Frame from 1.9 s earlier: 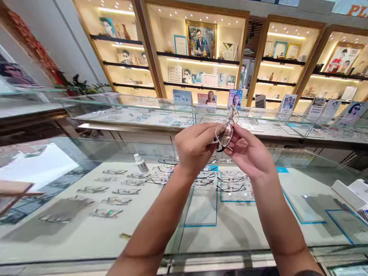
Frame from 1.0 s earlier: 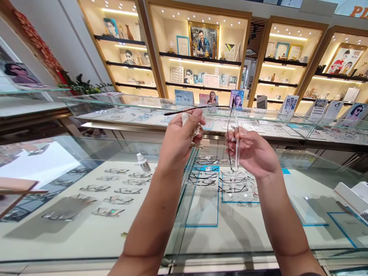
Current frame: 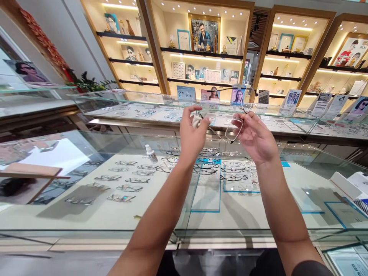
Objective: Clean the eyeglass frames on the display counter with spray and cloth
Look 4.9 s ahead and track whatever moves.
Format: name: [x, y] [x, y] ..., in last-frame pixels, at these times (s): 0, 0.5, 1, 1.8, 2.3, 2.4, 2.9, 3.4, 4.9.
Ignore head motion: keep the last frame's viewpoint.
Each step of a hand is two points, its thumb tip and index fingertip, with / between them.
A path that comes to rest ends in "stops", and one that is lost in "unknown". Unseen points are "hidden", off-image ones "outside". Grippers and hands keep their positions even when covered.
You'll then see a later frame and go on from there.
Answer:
black half-rim eyeglasses: [240, 114] [246, 136] [243, 141] [244, 141] [245, 141] [250, 140] [251, 139] [246, 141] [230, 150]
beige cleaning cloth: [197, 120] [208, 169] [207, 194] [210, 197] [216, 200] stops
small white spray bottle: [151, 153] [151, 153] [151, 153] [151, 153] [151, 153] [151, 153] [152, 150] [170, 140] [198, 152]
left hand: [209, 119]/[202, 110] [214, 160]/[211, 160] [222, 182]/[219, 181] [216, 187]/[212, 185] [204, 163]/[196, 166] [183, 145]/[180, 146] [159, 151]/[148, 146] [176, 141]/[174, 138] [204, 146]/[202, 152]
right hand: [241, 113]/[244, 118] [249, 138]/[251, 140] [245, 143]/[248, 145] [244, 143]/[247, 145] [248, 143]/[249, 145] [250, 143]/[251, 144] [250, 143]/[251, 142] [245, 145]/[245, 146] [226, 152]/[229, 155]

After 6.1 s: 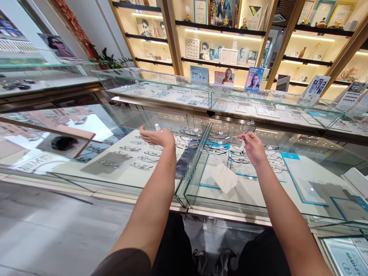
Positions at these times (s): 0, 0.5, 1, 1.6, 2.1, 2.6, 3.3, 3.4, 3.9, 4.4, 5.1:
black half-rim eyeglasses: [247, 131] [249, 131] [247, 131] [246, 132] [243, 136] [239, 136] [241, 134] [241, 134] [238, 133] [238, 134] [234, 138]
beige cleaning cloth: [224, 178] [224, 178] [225, 178] [223, 155] [230, 144] [231, 147] [235, 152] [235, 151] [231, 149] [232, 148] [230, 147]
left hand: [163, 131]/[145, 127] [216, 163]/[211, 162] [217, 177]/[217, 167] [228, 148]/[226, 150] [231, 142]/[220, 143] [237, 150]/[233, 148] [234, 148]/[237, 152] [234, 148]/[236, 155] [235, 146]/[236, 149] [238, 152]/[238, 150] [230, 139]/[232, 149]
right hand: [244, 134]/[245, 136] [245, 133]/[247, 135] [243, 133]/[246, 136] [241, 134]/[244, 138] [238, 135]/[239, 139] [233, 139]/[234, 142] [237, 136]/[239, 141] [237, 137]/[238, 141] [235, 139]/[235, 142] stops

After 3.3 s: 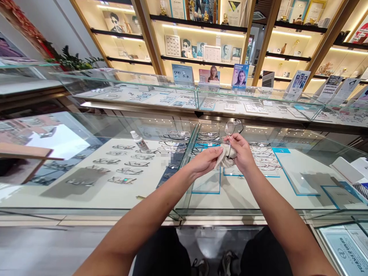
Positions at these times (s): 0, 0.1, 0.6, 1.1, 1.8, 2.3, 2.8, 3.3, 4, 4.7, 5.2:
black half-rim eyeglasses: [232, 133] [231, 134] [228, 133] [228, 133] [225, 138] [221, 147] stops
beige cleaning cloth: [226, 155] [226, 155] [222, 152] [223, 152] [220, 150] [211, 141] stops
left hand: [225, 149]/[229, 152] [225, 149]/[228, 156] [226, 147]/[227, 149] [230, 153]/[230, 150] [220, 140]/[223, 150] [204, 129]/[216, 135] [217, 140]/[220, 141] [216, 138]/[215, 137] [221, 145]/[215, 143] [221, 144]/[216, 140] [221, 145]/[219, 136]
right hand: [228, 136]/[230, 140] [227, 137]/[229, 141] [225, 140]/[226, 143] [226, 138]/[228, 142] [225, 139]/[226, 142] [218, 147]/[221, 151] [218, 145]/[222, 151] [216, 146]/[219, 150] [214, 150]/[217, 154] [215, 149]/[216, 154] [219, 146]/[218, 150]

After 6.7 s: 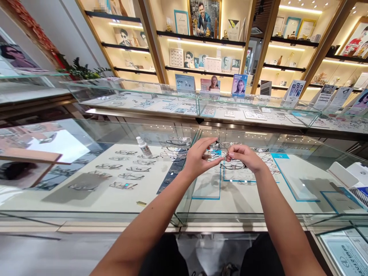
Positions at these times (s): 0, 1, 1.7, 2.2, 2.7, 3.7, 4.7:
black half-rim eyeglasses: [224, 155] [227, 96] [233, 98] [234, 99] [233, 99] [232, 98] [235, 95]
beige cleaning cloth: [206, 156] hidden [194, 112] stops
right hand: [227, 154]/[230, 160] [246, 110]/[257, 92] [252, 111]/[261, 95] [251, 110]/[261, 95] [252, 107]/[258, 92] [251, 108]/[254, 92] [256, 106]/[259, 89]

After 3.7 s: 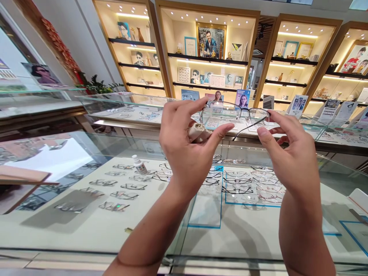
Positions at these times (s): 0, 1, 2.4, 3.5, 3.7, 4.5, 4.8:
black half-rim eyeglasses: [237, 117] [241, 115] [246, 118] [246, 118] [246, 119] [241, 117] [239, 117]
left hand: [233, 123]/[218, 97] [228, 119]/[216, 98] [230, 120]/[220, 105] [231, 120]/[219, 106] [231, 120]/[219, 106] [232, 123]/[213, 104] [235, 124]/[209, 105]
right hand: [258, 128]/[261, 110] [264, 127]/[267, 108] [265, 129]/[277, 105] [265, 130]/[276, 106] [265, 129]/[276, 106] [265, 129]/[269, 106] [263, 129]/[267, 108]

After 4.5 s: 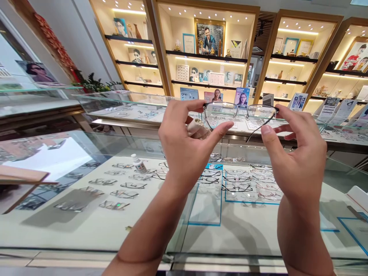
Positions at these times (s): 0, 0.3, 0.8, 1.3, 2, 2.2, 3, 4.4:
black half-rim eyeglasses: [240, 116] [238, 116] [238, 117] [236, 108] [230, 112] [233, 113] [237, 116] [231, 120]
beige cleaning cloth: [197, 131] [197, 132] [198, 133] [197, 126] [200, 130] [201, 132] [205, 134] [200, 136]
left hand: [231, 121]/[212, 103] [234, 123]/[208, 103] [234, 124]/[211, 101] [225, 116]/[203, 92] [229, 123]/[196, 94] [230, 124]/[197, 95] [231, 126]/[200, 98] [231, 127]/[194, 103]
right hand: [265, 127]/[268, 104] [262, 128]/[266, 106] [260, 128]/[264, 108] [255, 124]/[266, 99] [264, 123]/[262, 105] [273, 117]/[265, 110] [276, 113]/[272, 112] [266, 113]/[260, 113]

